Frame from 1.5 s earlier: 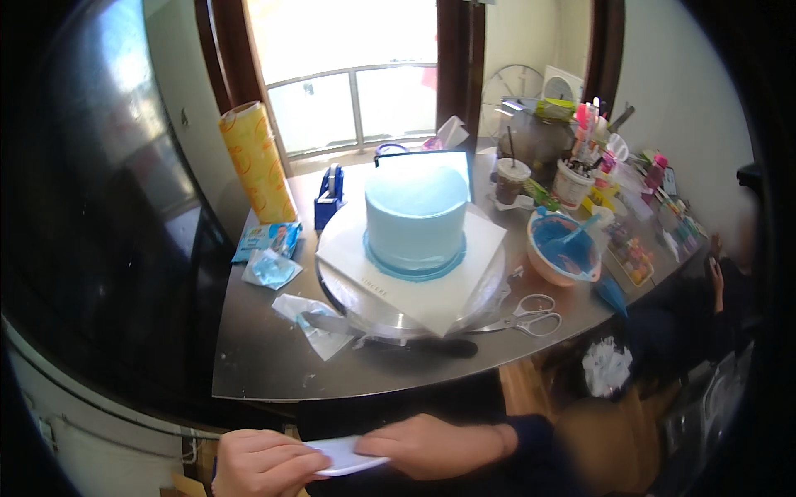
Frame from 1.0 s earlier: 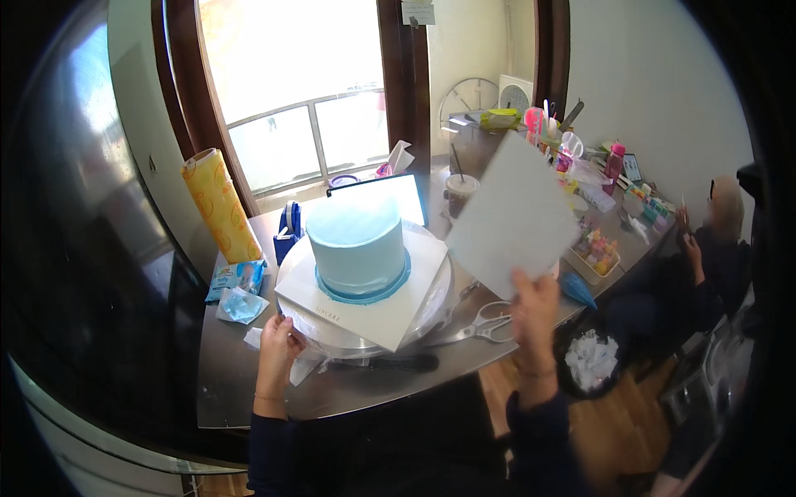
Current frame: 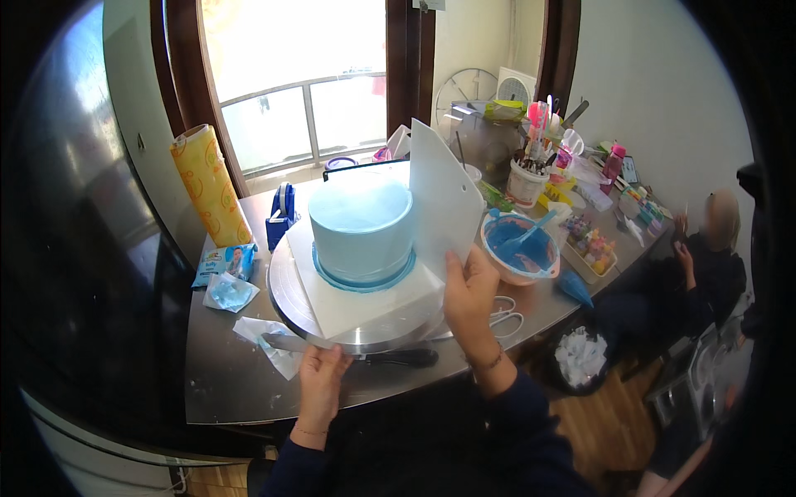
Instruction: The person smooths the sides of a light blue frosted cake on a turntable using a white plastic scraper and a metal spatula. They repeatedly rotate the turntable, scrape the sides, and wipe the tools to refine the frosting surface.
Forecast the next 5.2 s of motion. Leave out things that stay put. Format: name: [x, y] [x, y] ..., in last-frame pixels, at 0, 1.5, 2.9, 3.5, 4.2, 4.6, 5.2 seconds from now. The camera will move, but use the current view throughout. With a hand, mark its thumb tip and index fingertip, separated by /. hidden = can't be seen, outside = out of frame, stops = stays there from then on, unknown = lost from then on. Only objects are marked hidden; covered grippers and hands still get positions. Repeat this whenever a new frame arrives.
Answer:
white plastic scraper: [444, 203] [438, 211] [444, 221] [439, 222] [444, 223] [447, 224] [441, 221]
left hand: [336, 346]/[338, 338] [385, 389]/[376, 343] [379, 385]/[361, 334] [356, 367]/[335, 328] [395, 396]/[394, 348] [396, 398]/[391, 340] [375, 388]/[354, 340]
right hand: [451, 255]/[446, 242] [440, 266]/[435, 253] [446, 276]/[441, 260] [440, 279]/[436, 265] [440, 283]/[437, 268] [443, 285]/[439, 270] [435, 282]/[435, 263]

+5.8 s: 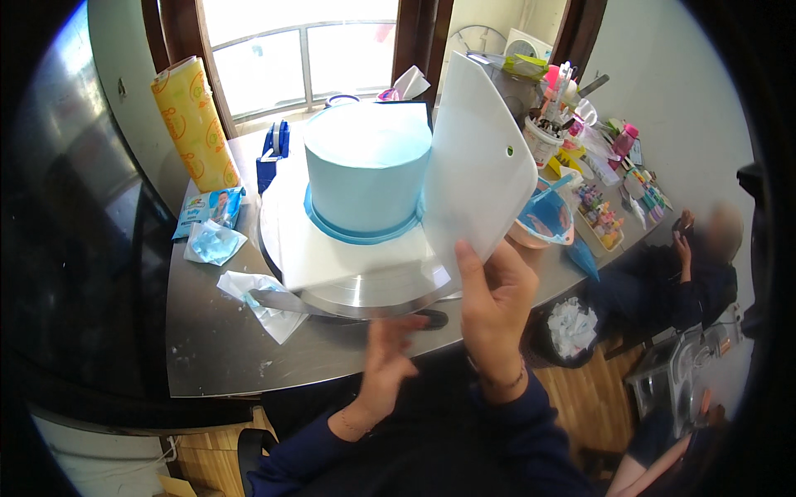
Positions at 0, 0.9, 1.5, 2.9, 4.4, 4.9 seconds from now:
white plastic scraper: [476, 166] [486, 171] [477, 172] [609, 297] [551, 334] [546, 326]
round metal turntable: [363, 244] [364, 246] [364, 245] [368, 234] [383, 235] [373, 231]
square white cake board: [363, 222] [370, 225] [366, 219] [375, 222] [396, 218] [373, 211]
left hand: [406, 362]/[391, 299] [407, 368]/[397, 305] [421, 386]/[423, 315] [352, 310]/[356, 288] [247, 246]/[267, 235] [235, 235]/[249, 229]
right hand: [462, 246]/[462, 223] [468, 251]/[468, 225] [459, 255]/[460, 233] [624, 351]/[624, 328] [551, 373]/[554, 352] [549, 367]/[553, 348]

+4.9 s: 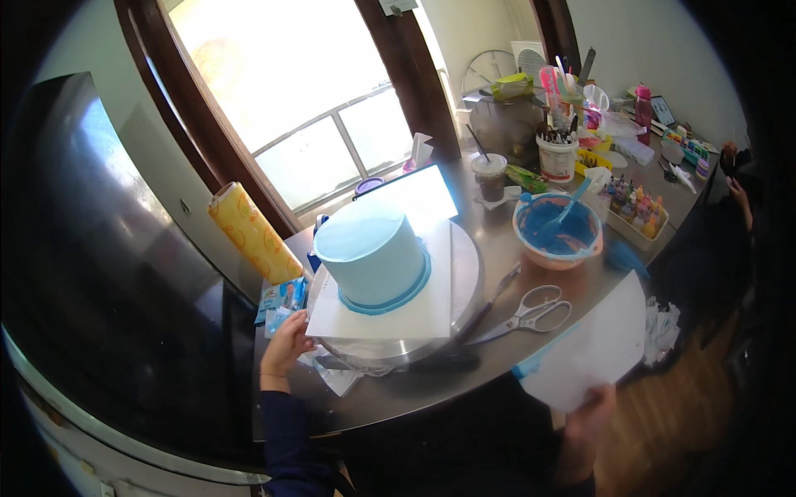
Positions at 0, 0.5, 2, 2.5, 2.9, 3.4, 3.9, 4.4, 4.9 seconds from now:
white plastic scraper: [588, 347] [554, 371] [271, 433] [165, 440] [173, 436] [225, 424] [275, 435] [289, 460] [305, 461]
white paper tissue: [420, 149] [420, 149] [420, 149] [420, 149] [423, 152] [457, 74] [427, 430] [341, 454] [315, 419]
left hand: [297, 315]/[309, 310] [275, 337]/[265, 319] [318, 472]/[304, 461] [218, 472]/[204, 470] [223, 469]/[210, 479] [206, 455]/[210, 450] [237, 445]/[234, 432] [255, 467]/[239, 451] [285, 468]/[261, 447]
right hand: [596, 388]/[600, 367] [569, 405]/[582, 365] [313, 457]/[304, 436] [489, 123]/[490, 117] [431, 180]/[433, 171] [492, 50]/[488, 48] [505, 486]/[481, 487] [342, 469]/[329, 442] [319, 439]/[296, 410]

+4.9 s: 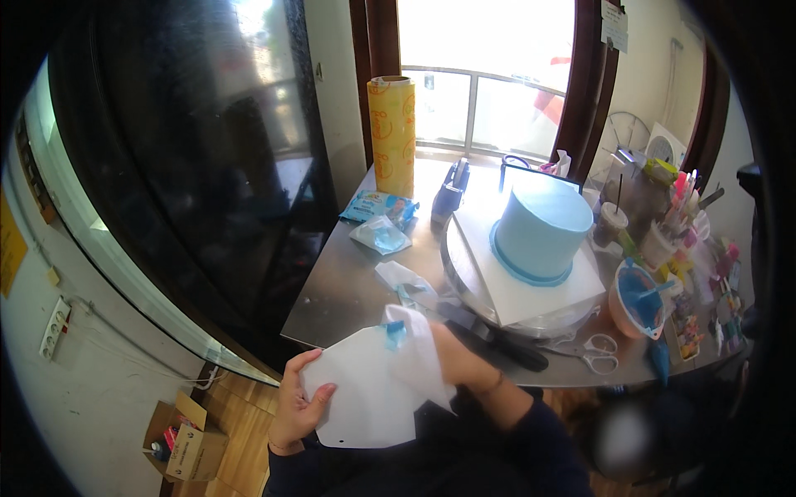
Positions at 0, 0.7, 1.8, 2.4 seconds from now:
white plastic scraper: [363, 388] [311, 386] [514, 416] [584, 435]
white paper tissue: [415, 350] [351, 319] [361, 322] [361, 322]
left hand: [333, 386]/[316, 353] [281, 385]/[259, 357] [470, 449]/[482, 426] [526, 423]/[552, 379]
right hand: [399, 371]/[389, 330] [362, 301]/[362, 288] [543, 442]/[543, 422] [588, 447]/[579, 427]

